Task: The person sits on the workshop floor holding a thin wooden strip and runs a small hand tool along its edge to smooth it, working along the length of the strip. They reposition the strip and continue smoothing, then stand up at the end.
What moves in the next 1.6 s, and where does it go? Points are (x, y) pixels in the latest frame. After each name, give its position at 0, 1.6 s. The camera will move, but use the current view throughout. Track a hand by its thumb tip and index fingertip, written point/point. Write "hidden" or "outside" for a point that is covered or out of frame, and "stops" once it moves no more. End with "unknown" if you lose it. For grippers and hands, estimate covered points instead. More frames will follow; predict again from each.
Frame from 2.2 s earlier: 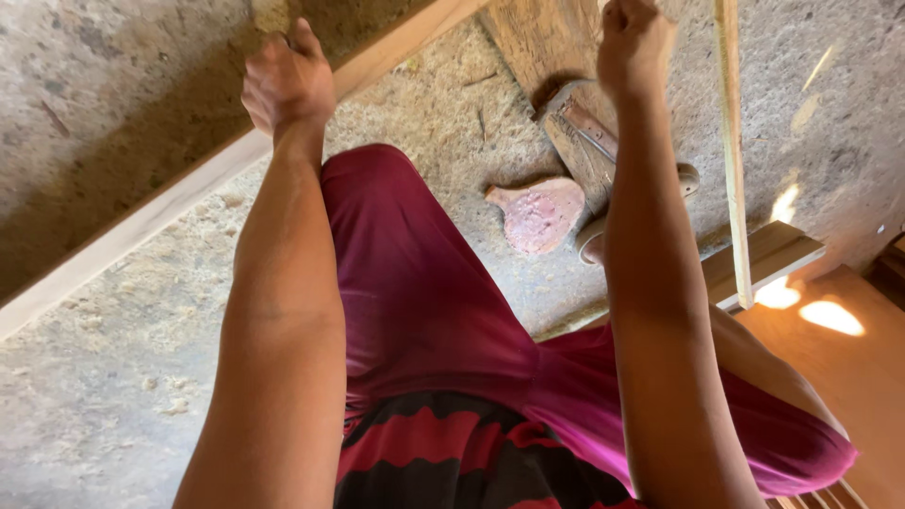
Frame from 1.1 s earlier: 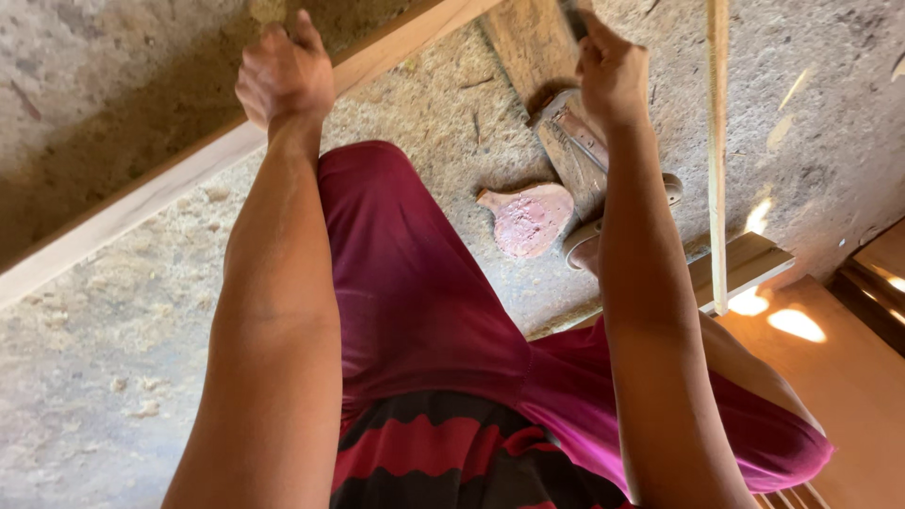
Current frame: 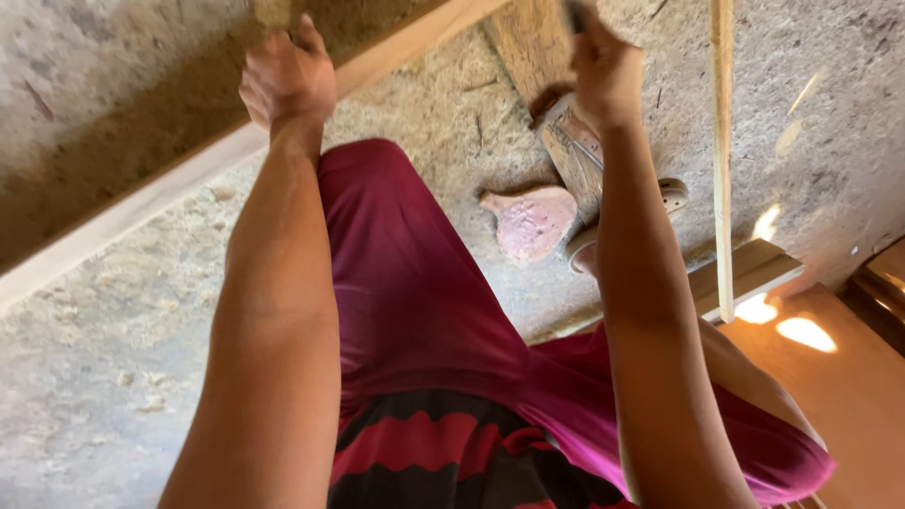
metal knife with dark handle: (574, 16) (467, 61)
left hand: (303, 17)/(294, 55) (276, 54)/(255, 78)
right hand: (580, 40)/(573, 11) (476, 68)/(465, 94)

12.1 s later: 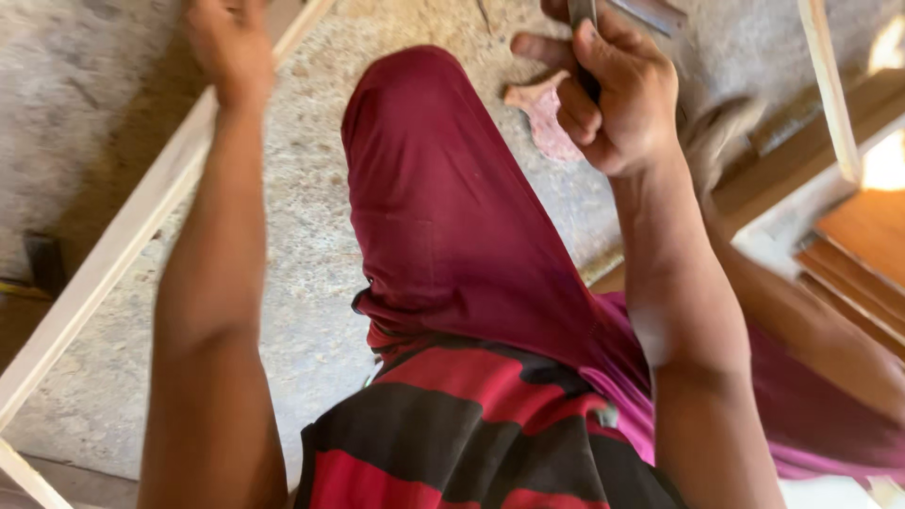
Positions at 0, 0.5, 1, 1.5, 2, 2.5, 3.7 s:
metal knife with dark handle: (583, 21) (636, 120) (658, 102) (609, 99) (612, 90) (698, 42) (532, 116)
paddle with pink putty: (549, 119) (549, 119) (549, 119) (549, 119) (549, 119) (549, 119) (488, 100)
left hand: outside (656, 193)/(642, 168) (645, 144)/(638, 152) (617, 155)/(606, 150) (600, 141)/(602, 113) (567, 67)/(569, 75) (447, 155)/(433, 142)
right hand: (592, 22)/(555, 11) (664, 151)/(625, 144) (686, 132)/(648, 112) (644, 125)/(607, 120) (645, 117)/(612, 107) (672, 72)/(645, 47) (551, 134)/(547, 119)

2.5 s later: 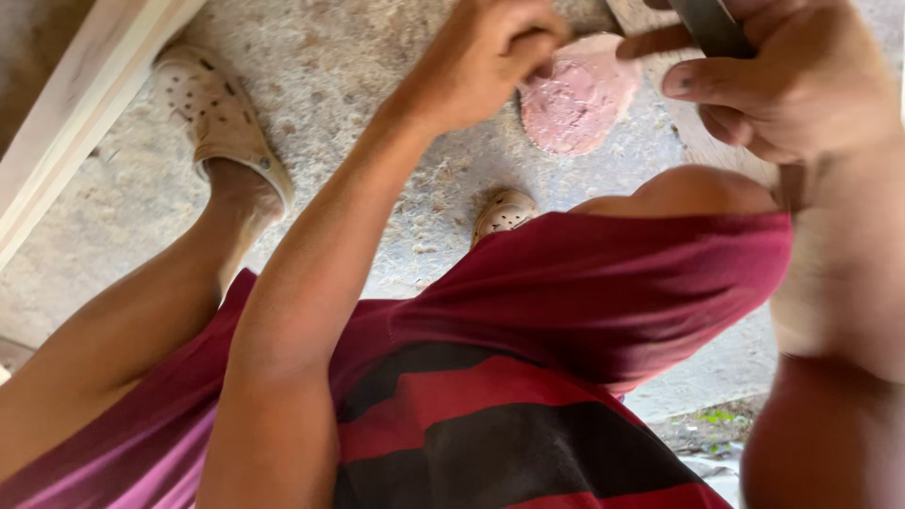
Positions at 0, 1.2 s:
metal knife with dark handle: (710, 24) (527, 89)
paddle with pink putty: (577, 95) (487, 60)
left hand: (551, 32)/(555, 44) (427, 118)/(412, 100)
right hand: (669, 60)/(641, 20) (546, 114)/(543, 95)

